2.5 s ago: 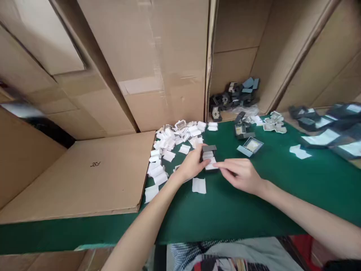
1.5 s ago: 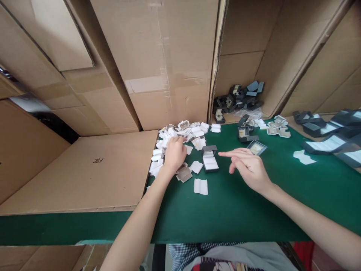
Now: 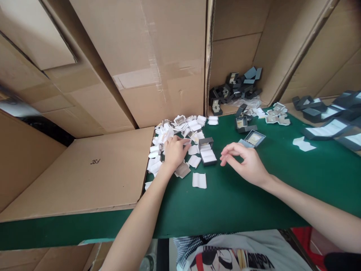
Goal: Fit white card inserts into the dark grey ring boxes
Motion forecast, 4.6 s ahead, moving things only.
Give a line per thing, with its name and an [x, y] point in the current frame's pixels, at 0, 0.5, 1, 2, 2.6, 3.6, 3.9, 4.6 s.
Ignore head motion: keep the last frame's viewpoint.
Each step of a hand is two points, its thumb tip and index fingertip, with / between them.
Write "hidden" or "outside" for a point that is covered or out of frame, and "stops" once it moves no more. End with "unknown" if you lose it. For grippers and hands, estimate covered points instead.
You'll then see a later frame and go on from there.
dark grey ring box: [207, 152] [207, 152] [207, 152] [207, 152] [212, 153] [211, 160] stops
white card insert: hidden hidden [182, 138] [212, 155] [215, 151] [211, 153] stops
left hand: [189, 144]/[189, 140] [181, 146]/[183, 138] [182, 143]/[182, 129] [208, 146]/[207, 131] [207, 147]/[213, 141] [206, 150]/[213, 148] [206, 150]/[211, 149] [208, 154]/[209, 148]
right hand: [225, 156]/[224, 157] [224, 158]/[221, 161] [225, 158]/[222, 161] [220, 162]/[215, 159] [223, 157]/[221, 161] [220, 159]/[215, 159] [221, 163]/[211, 162] [224, 156]/[211, 157]

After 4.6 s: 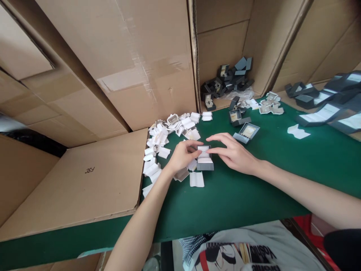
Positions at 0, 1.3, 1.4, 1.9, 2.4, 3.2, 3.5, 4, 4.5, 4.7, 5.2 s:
dark grey ring box: [205, 159] [206, 159] [204, 157] [206, 153] [208, 152] [210, 152] [211, 154] [211, 148] [212, 151] [212, 152] [212, 147]
white card insert: [204, 151] [201, 151] [200, 150] [202, 145] [204, 144] [205, 143] [205, 145] [207, 139] [208, 143] [208, 143] [207, 139]
left hand: [203, 152]/[204, 145] [201, 149]/[204, 145] [200, 149]/[203, 143] [201, 145]/[203, 139] [204, 144]/[204, 136] [212, 150]/[211, 146] [213, 153]/[211, 149] [209, 147]/[211, 153] [212, 153]/[209, 152] [212, 153]/[211, 152] [211, 148]/[212, 153]
right hand: [220, 152]/[206, 155] [219, 158]/[205, 158] [218, 160]/[206, 155] [215, 163]/[212, 154] [218, 159]/[217, 159] [220, 157]/[211, 156] [221, 159]/[211, 158] [222, 154]/[212, 150] [224, 155]/[212, 155] [224, 154]/[214, 154] [222, 155]/[215, 151]

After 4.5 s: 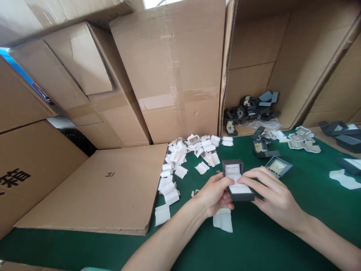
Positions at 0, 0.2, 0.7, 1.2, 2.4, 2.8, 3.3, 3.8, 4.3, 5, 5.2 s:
dark grey ring box: [237, 181] [238, 181] [239, 176] [236, 174] [266, 179] [341, 192] [319, 163] [342, 146] [337, 145] [342, 147] [342, 147]
dark grey ring box: [278, 167] [278, 167] [278, 167] [278, 167] [278, 167] [278, 167] [278, 167] [278, 167] [278, 167] [247, 180] [238, 179]
white card insert: [233, 170] [233, 171] [234, 166] [231, 164] [264, 178] [336, 191] [325, 160] [331, 151] [337, 143] [345, 143] [345, 143]
left hand: [238, 183]/[233, 181] [239, 184]/[236, 181] [237, 177]/[237, 183] [237, 176]/[234, 178] [231, 170]/[233, 165] [232, 180]/[237, 183] [232, 180]/[233, 183] [232, 181]/[233, 184] [233, 183]/[233, 187] [242, 186]/[235, 174] [241, 188]/[237, 176]
right hand: [251, 188]/[239, 185] [252, 187]/[241, 185] [249, 187]/[242, 182] [248, 185]/[241, 179] [271, 180]/[266, 175] [355, 201]/[359, 201] [318, 179]/[307, 170] [311, 154]/[316, 154] [340, 155]/[326, 155] [249, 169]/[248, 163] [246, 171]/[242, 164]

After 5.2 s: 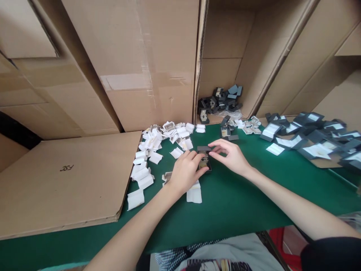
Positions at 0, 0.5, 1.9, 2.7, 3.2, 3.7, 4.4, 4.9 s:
white card insert: [194, 193] [194, 193] [210, 160] [206, 161] [210, 162] [211, 170] [208, 162] [204, 165]
left hand: [207, 168]/[205, 159] [195, 161]/[199, 161] [201, 156]/[200, 157] [200, 159]/[206, 161] [202, 162]/[207, 162] [207, 167]/[211, 169] [205, 164]/[204, 160] [201, 160]/[203, 153]
right hand: [211, 153]/[209, 148] [207, 185]/[200, 187] [214, 154]/[212, 150] [225, 147]/[221, 146] [212, 163]/[213, 164] [214, 163]/[212, 158] [213, 159]/[214, 157] [212, 168]/[206, 166]

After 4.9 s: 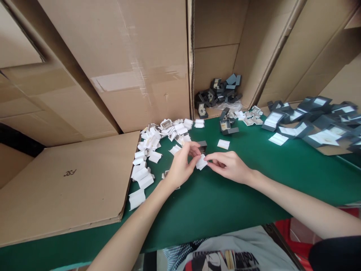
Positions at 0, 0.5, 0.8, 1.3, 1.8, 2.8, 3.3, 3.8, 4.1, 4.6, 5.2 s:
dark grey ring box: [201, 150] [201, 150] [201, 150] [201, 150] [199, 153] [199, 154] [201, 154] [197, 155] stops
white card insert: [201, 162] [202, 160] [202, 155] [200, 153] [201, 154] [200, 153] [201, 153] [198, 156] [198, 156] [197, 156] [195, 156]
left hand: [200, 156]/[200, 149] [195, 151]/[196, 149] [193, 149]/[194, 153] [195, 158]/[198, 157] [197, 158]/[198, 159] [199, 160]/[199, 161] [199, 160]/[200, 162] [194, 156]/[191, 146] [192, 154]/[193, 147] [196, 158]/[195, 151] [196, 161]/[194, 151]
right hand: [211, 164]/[205, 163] [211, 161]/[207, 162] [212, 158]/[206, 157] [208, 156]/[208, 158] [202, 159]/[204, 162] [207, 158]/[204, 158] [207, 152]/[205, 151] [201, 151]/[201, 152] [201, 151]/[201, 152] [199, 152]/[200, 153] [198, 159]/[200, 158]

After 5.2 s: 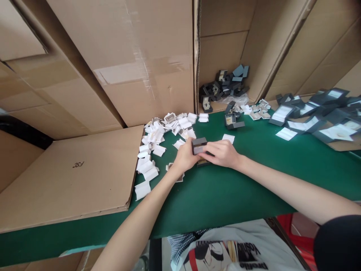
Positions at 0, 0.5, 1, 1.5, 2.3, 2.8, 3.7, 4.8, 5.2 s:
dark grey ring box: [200, 150] [199, 150] [198, 151] [194, 153] [194, 154] [195, 155] [190, 149] [190, 149] hidden
white slotted ring cushion: [204, 117] [204, 117] [204, 117] [204, 117] [204, 117] [204, 117] [209, 138] [203, 151] [199, 151]
left hand: [199, 155]/[198, 145] [200, 155]/[199, 145] [191, 149]/[194, 150] [188, 151]/[190, 151] [186, 151]/[187, 153] [188, 151]/[190, 153] [198, 144]/[187, 127] [193, 135]/[212, 146] [187, 136]/[203, 146]
right hand: [202, 153]/[204, 152] [202, 151]/[196, 147] [199, 155]/[195, 151] [198, 154]/[196, 155] [203, 136]/[200, 135] [206, 123]/[204, 126] [207, 143]/[205, 130] [197, 162]/[202, 142] [196, 165]/[197, 141]

